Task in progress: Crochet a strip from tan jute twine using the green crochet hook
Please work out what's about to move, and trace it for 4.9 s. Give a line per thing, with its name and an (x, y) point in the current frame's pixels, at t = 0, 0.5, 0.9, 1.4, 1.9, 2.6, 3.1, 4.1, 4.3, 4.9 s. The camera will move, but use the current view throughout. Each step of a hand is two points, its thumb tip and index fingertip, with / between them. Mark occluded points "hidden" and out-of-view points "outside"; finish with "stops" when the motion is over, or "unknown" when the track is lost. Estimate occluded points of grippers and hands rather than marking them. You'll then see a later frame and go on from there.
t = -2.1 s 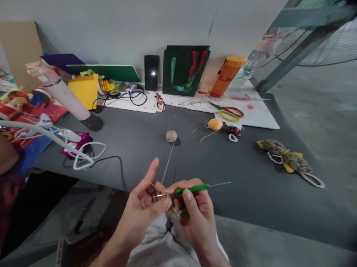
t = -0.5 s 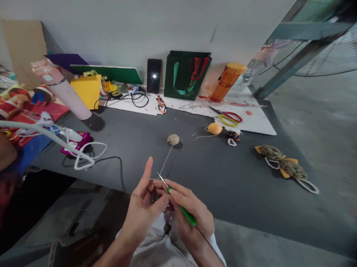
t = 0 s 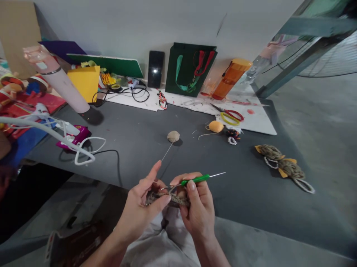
green crochet hook: (195, 179) (196, 178) (201, 185) (195, 217) (198, 208) (181, 215) (192, 194) (180, 210) (185, 195) (196, 185)
crocheted jute strip: (170, 199) (170, 199) (173, 199) (164, 198) (167, 209) (158, 205) (167, 202) (161, 206) (164, 203) (165, 211)
left hand: (170, 196)/(158, 164) (164, 196)/(161, 167) (165, 196)/(162, 167) (162, 192)/(156, 163) (163, 190)/(162, 165) (162, 188)/(155, 163) (163, 194)/(163, 168) (163, 187)/(159, 162) (164, 191)/(160, 161) (162, 199)/(170, 175)
right hand: (189, 178)/(186, 181) (192, 177)/(187, 181) (192, 186)/(188, 188) (179, 203)/(165, 204) (182, 203)/(176, 198) (167, 203)/(162, 198) (180, 193)/(178, 190) (168, 198)/(166, 197) (177, 192)/(171, 192) (188, 185)/(183, 186)

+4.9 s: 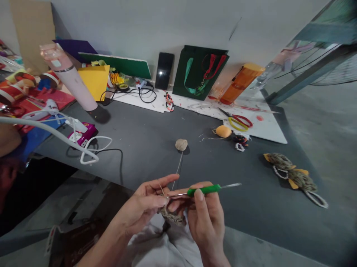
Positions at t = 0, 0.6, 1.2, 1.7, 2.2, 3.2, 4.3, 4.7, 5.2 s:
green crochet hook: (204, 190) (193, 192) (196, 191) (197, 186) (198, 204) (206, 187) (209, 188) stops
crocheted jute strip: (171, 214) (172, 214) (177, 202) (180, 200) (171, 200) (186, 197) stops
left hand: (169, 202)/(176, 178) (177, 201)/(177, 174) (173, 195)/(158, 159) (171, 194)/(156, 157) (176, 191)/(152, 156) (168, 191)/(159, 160) (181, 195)/(174, 164) (179, 191)/(171, 162) (179, 195)/(166, 161)
right hand: (196, 189)/(190, 190) (187, 191)/(183, 193) (188, 188)/(184, 189) (190, 186)/(184, 185) (180, 194)/(182, 192) (197, 185)/(195, 188) (200, 186)/(200, 187) stops

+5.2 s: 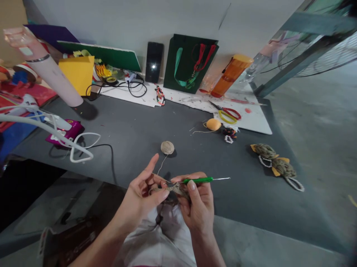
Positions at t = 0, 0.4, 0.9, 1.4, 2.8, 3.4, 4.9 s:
green crochet hook: (198, 180) (201, 177) (202, 178) (201, 181) (202, 227) (185, 238) (191, 182)
crocheted jute strip: (175, 190) (175, 192) (175, 194) (176, 195) (167, 199) (160, 197) (170, 203)
left hand: (168, 190)/(157, 156) (167, 190)/(156, 156) (166, 193)/(158, 159) (164, 193)/(158, 160) (159, 190)/(156, 159) (156, 186)/(147, 156) (162, 196)/(160, 166)
right hand: (189, 179)/(188, 181) (195, 176)/(191, 180) (194, 178)/(191, 182) (192, 180)/(191, 184) (181, 210)/(172, 208) (177, 216)/(162, 207) (182, 182)/(179, 185)

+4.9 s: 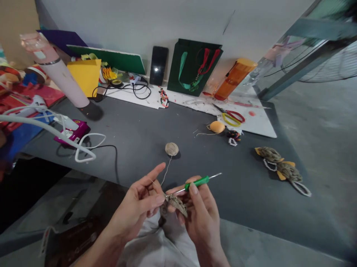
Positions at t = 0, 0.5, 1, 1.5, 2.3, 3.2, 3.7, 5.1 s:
green crochet hook: (196, 183) (186, 215) (203, 194) (193, 197) (203, 192) (200, 189) (198, 186) hidden
crocheted jute strip: (175, 203) (165, 204) (172, 202) (172, 202) (171, 204) (167, 212) (167, 216) (165, 147)
left hand: (168, 196)/(165, 166) (167, 189)/(160, 161) (165, 194)/(168, 171) (169, 195)/(166, 168) (167, 198)/(161, 161) (165, 207)/(175, 176) (162, 209)/(180, 181) (169, 128)/(160, 111)
right hand: (188, 183)/(184, 186) (172, 202)/(169, 202) (194, 194)/(191, 193) (182, 195)/(179, 195) (193, 193)/(189, 192) (191, 190)/(187, 190) (192, 189)/(187, 190) unknown

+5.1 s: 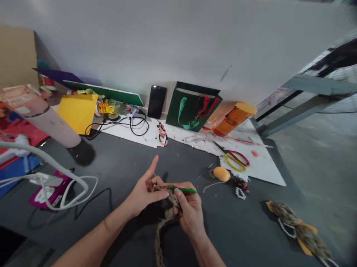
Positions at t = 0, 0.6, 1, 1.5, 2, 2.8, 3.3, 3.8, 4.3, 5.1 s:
green crochet hook: hidden (187, 192) (186, 191) (187, 192) (191, 181) (163, 180) (158, 177) (158, 163) (144, 171) (165, 167)
crocheted jute strip: (165, 220) (165, 227) (168, 212) (166, 223) (180, 192) (145, 215) (153, 199) (155, 183) (142, 188) (154, 183)
tan jute twine ball: (170, 214) (170, 214) (170, 214) (170, 214) (170, 214) (166, 213) (189, 162) (205, 161) stops
left hand: (170, 194)/(158, 158) (170, 187)/(158, 157) (167, 192)/(154, 162) (168, 192)/(158, 158) (163, 179)/(151, 144) (149, 173)/(144, 152) (147, 165)/(144, 143) (152, 159)/(147, 143) (138, 164)/(136, 146) (154, 159)/(148, 146)

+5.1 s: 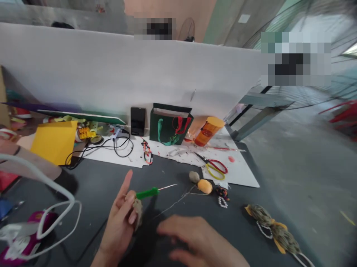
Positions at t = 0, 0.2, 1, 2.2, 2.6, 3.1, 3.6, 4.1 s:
green crochet hook: (147, 194) (166, 196) (181, 203) (176, 207) (180, 212) (180, 204) (181, 209) (176, 205)
crocheted jute strip: (137, 214) (149, 209) (165, 220) (163, 224) (162, 216) stops
left hand: (134, 190)/(130, 172) (146, 196)/(135, 168) (161, 210)/(150, 175) (159, 211)/(156, 184) (156, 207)/(150, 180) (158, 209)/(155, 181) (157, 208)/(152, 179) (157, 212)/(155, 181)
right hand: (163, 254)/(150, 232) (162, 208)/(151, 193) (170, 203)/(166, 202) (168, 206)/(163, 207) (170, 207)/(164, 207) (171, 203)/(166, 204) (170, 208)/(164, 206) (168, 205)/(167, 205)

